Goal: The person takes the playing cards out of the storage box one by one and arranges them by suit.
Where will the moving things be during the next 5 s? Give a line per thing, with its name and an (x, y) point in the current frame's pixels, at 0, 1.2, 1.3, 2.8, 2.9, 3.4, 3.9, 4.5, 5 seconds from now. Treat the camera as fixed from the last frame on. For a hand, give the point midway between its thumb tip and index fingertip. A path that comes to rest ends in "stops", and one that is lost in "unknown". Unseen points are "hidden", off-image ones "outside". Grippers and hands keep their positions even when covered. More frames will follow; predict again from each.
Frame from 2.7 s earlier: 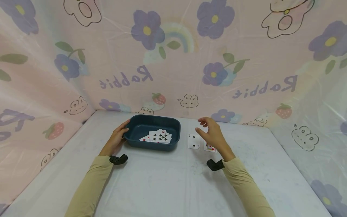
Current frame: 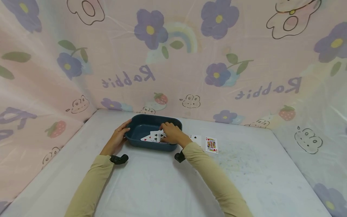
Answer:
eight of clubs card: (162, 137) (160, 138) (160, 138) (160, 130) (160, 129) (164, 126) (171, 124) (187, 123) (204, 126)
right hand: (161, 136) (161, 137) (161, 137) (162, 131) (162, 130) (166, 128) (173, 126) (189, 124) (207, 127)

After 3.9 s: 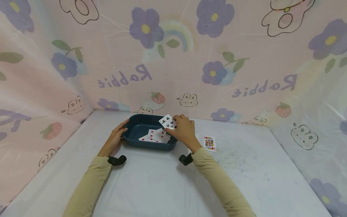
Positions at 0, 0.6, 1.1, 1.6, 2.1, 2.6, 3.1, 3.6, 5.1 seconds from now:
eight of clubs card: (168, 123) (184, 122) (202, 125) (221, 129) (231, 134) (232, 138) (229, 143) (228, 145) (228, 148)
right hand: (171, 125) (186, 123) (204, 126) (222, 129) (232, 134) (234, 140) (231, 145) (230, 148) (229, 137)

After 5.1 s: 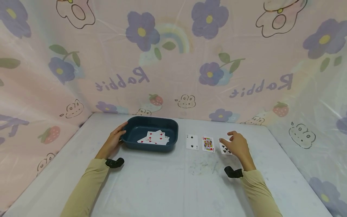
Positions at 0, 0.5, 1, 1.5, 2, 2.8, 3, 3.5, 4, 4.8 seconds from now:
right hand: (227, 138) (221, 132) (217, 129) (209, 127) (198, 127) (184, 125) (180, 125) (172, 125) (168, 125) (160, 127)

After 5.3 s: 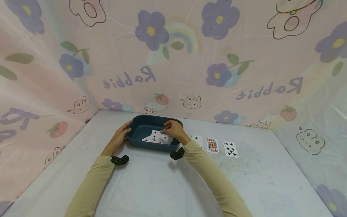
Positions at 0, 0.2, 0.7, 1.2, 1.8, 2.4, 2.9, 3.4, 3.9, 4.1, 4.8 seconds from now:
right hand: (164, 129) (164, 130) (165, 131) (164, 133) (164, 137) (163, 139) (160, 138) (160, 138) (159, 138) (159, 137) (161, 131)

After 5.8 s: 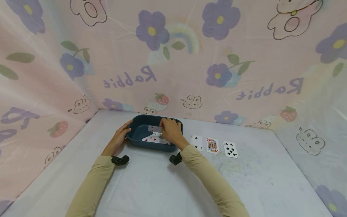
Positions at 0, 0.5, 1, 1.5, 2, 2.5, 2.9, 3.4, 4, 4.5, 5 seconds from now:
four of diamonds card: (156, 129) (157, 127) (161, 124) (170, 124) (181, 122) (199, 124) (216, 126) (237, 134) (250, 139) (253, 144) (251, 147)
right hand: (163, 127) (165, 127) (170, 127) (179, 126) (189, 126) (208, 129) (224, 133) (246, 138) (260, 142) (262, 148) (263, 153)

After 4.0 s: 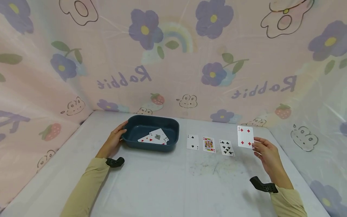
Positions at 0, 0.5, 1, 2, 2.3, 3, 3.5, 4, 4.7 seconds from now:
four of diamonds card: (246, 137) (249, 142) (247, 146) (245, 150) (245, 151) (245, 151) (245, 151) (245, 151) hidden
right hand: (256, 140) (258, 145) (258, 151) (257, 155) (258, 154) (261, 147) (253, 138) (242, 130) (220, 125)

